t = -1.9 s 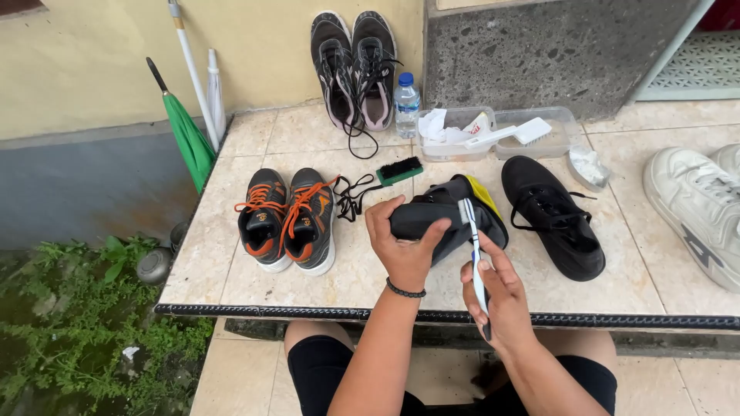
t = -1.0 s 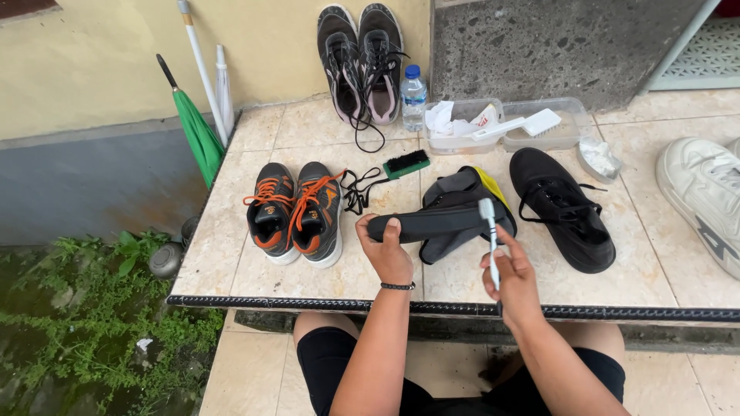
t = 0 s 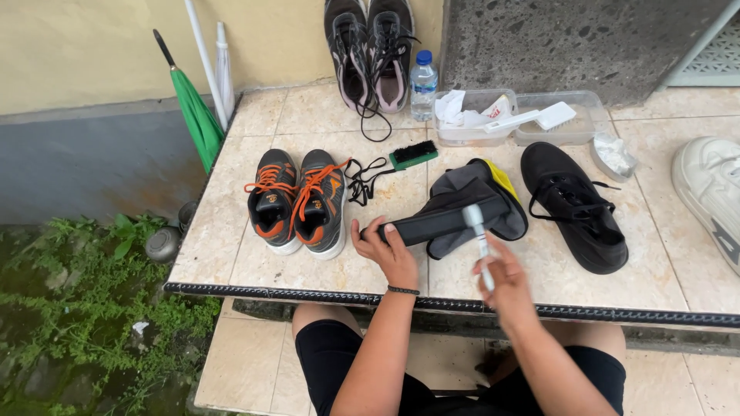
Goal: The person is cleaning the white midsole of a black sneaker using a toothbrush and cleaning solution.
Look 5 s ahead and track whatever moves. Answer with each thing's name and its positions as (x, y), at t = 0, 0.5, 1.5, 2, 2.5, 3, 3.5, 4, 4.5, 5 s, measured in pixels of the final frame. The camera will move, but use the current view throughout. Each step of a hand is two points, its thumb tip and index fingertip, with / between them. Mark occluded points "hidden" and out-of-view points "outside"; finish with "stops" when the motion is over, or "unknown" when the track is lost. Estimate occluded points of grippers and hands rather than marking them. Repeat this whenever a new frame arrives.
white and dark blue toothbrush: (483, 258) (445, 262) (450, 262) (456, 253) (496, 248) (502, 237) (508, 245) (517, 244) (510, 247) (506, 255)
left hand: (389, 225)/(382, 221) (392, 225)/(386, 217) (411, 234)/(365, 224) (411, 233)/(385, 219) (411, 230)/(387, 219) (403, 235)/(369, 226) (413, 239)/(379, 223) (412, 237)/(381, 222) stops
right hand: (491, 260)/(483, 235) (453, 268)/(443, 240) (452, 267)/(449, 238) (461, 251)/(456, 226) (501, 243)/(504, 220) (504, 232)/(508, 208) (511, 241)/(512, 215) (520, 239)/(524, 214) (519, 244)/(515, 219) (513, 254)/(508, 226)

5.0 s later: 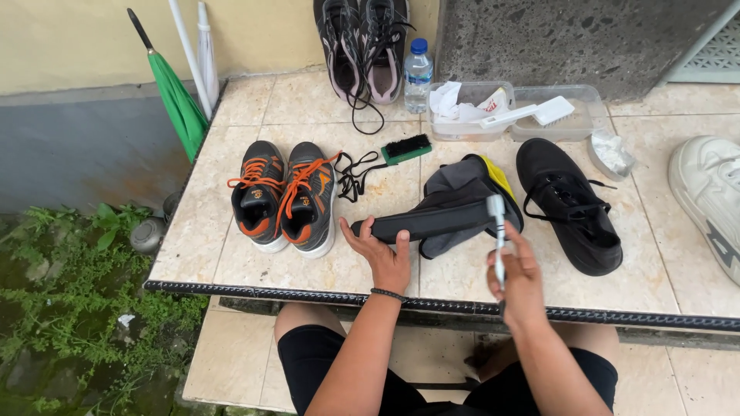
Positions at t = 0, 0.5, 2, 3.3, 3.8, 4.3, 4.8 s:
white and dark blue toothbrush: (499, 252) (496, 252) (427, 272) (466, 258) (441, 263) (434, 276) (447, 270)
left hand: (404, 229)/(374, 217) (403, 234)/(373, 217) (390, 234)/(352, 219) (392, 229)/(375, 217) stops
right hand: (507, 251)/(502, 222) (499, 250)/(494, 223) (432, 272)/(423, 244) (473, 262)/(463, 234) (451, 272)/(439, 241) (437, 282)/(429, 251) (457, 278)/(442, 249)

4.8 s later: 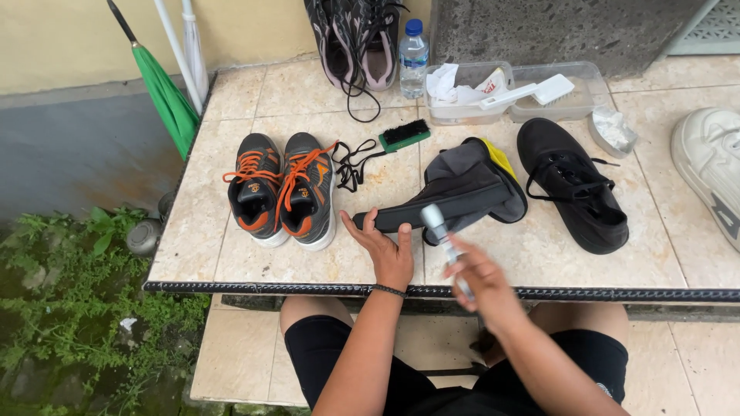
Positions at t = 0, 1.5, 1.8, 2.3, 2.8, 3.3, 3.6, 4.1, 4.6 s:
white and dark blue toothbrush: (452, 257) (517, 237) (435, 255) (440, 262) (479, 238) (488, 233) (488, 239) (484, 243) (475, 244)
right hand: (462, 265)/(446, 236) (523, 237)/(518, 214) (445, 261)/(430, 235) (448, 268)/(434, 243) (487, 244)/(479, 222) (496, 241)/(486, 215) (494, 244)/(486, 219) (491, 244)/(480, 222) (483, 248)/(471, 222)

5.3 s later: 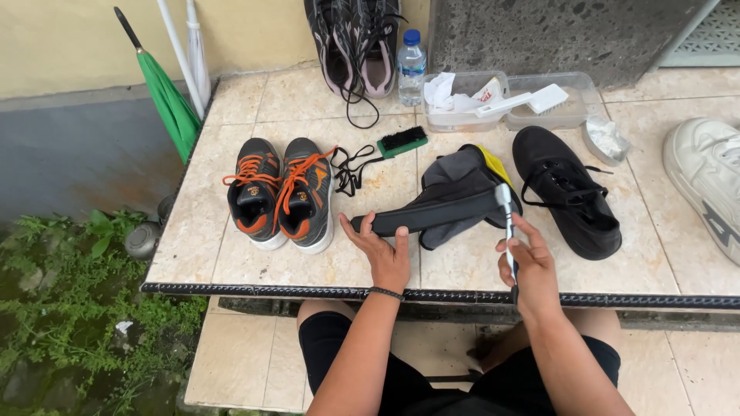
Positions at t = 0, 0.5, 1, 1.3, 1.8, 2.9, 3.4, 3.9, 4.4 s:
white and dark blue toothbrush: (510, 240) (471, 245) (450, 253) (505, 233) (501, 233) (435, 266) (464, 253) (514, 239) (444, 263)
left hand: (403, 225)/(375, 213) (402, 225)/(376, 213) (404, 228)/(377, 218) (404, 230)/(378, 220) (408, 232)/(379, 221) (406, 230)/(377, 220) (401, 226)/(376, 215) (391, 226)/(374, 213) (383, 227)/(374, 212)
right hand: (516, 243)/(513, 217) (479, 250)/(468, 221) (460, 257)/(445, 225) (513, 241)/(506, 206) (504, 237)/(502, 208) (446, 278)/(432, 249) (470, 261)/(460, 234) (515, 243)/(512, 218) (450, 270)/(438, 245)

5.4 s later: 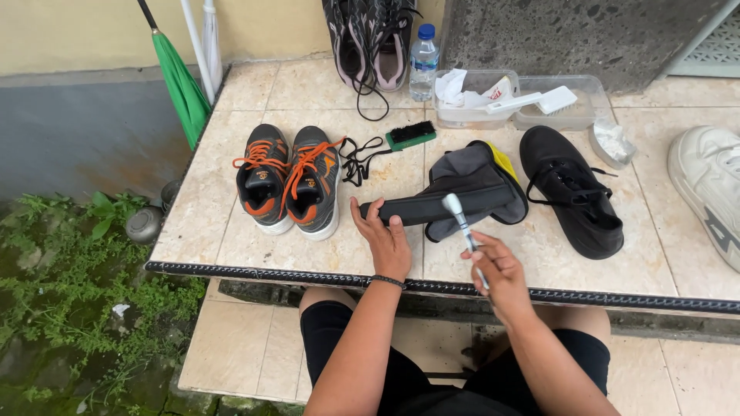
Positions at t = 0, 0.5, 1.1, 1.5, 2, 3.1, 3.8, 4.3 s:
black sneaker without laces: (438, 203) (439, 203) (436, 202) (439, 203) (436, 204) (440, 209) (447, 215) (443, 222)
white and dark blue toothbrush: (472, 247) (464, 242) (522, 237) (439, 248) (501, 230) (504, 239) (509, 240) (504, 252)
left hand: (392, 215)/(382, 200) (392, 214)/(383, 200) (392, 215)/(383, 200) (392, 215)/(383, 201) (393, 216)/(383, 202) (395, 224)/(386, 216) (423, 247)/(390, 212) (459, 233)/(457, 209)
right hand: (478, 255)/(471, 233) (473, 256)/(465, 232) (524, 241)/(524, 222) (447, 255)/(437, 233) (508, 235)/(502, 213) (511, 242)/(504, 220) (512, 249)/(509, 228) (507, 258)/(501, 239)

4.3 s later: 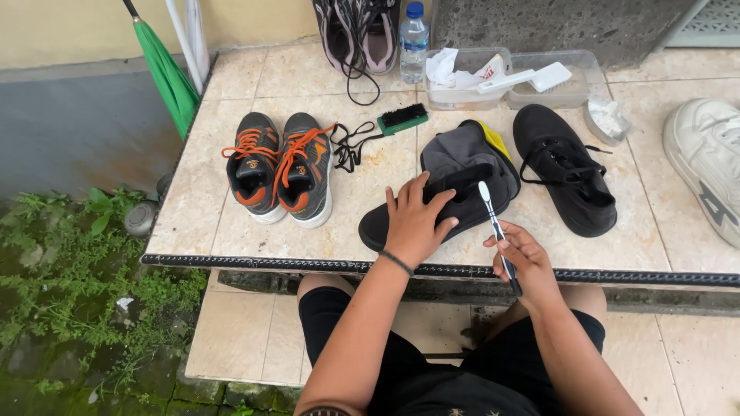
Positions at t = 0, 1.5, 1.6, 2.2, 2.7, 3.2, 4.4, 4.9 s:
white and dark blue toothbrush: (499, 236) (495, 226) (515, 217) (495, 229) (506, 209) (503, 215) (488, 240) (491, 250)
left hand: (453, 218)/(451, 194) (436, 184)/(435, 193) (435, 183)/(435, 193) (435, 183)/(434, 193) (434, 182)/(434, 193) (435, 183)/(434, 194) (442, 196)/(436, 202) (409, 208)/(416, 197)
right hand: (503, 242)/(496, 223) (506, 240)/(497, 222) (522, 231)/(515, 211) (505, 243)/(495, 220) (514, 223)/(509, 195) (513, 231)/(506, 206) (500, 259)/(487, 233) (499, 268)/(492, 241)

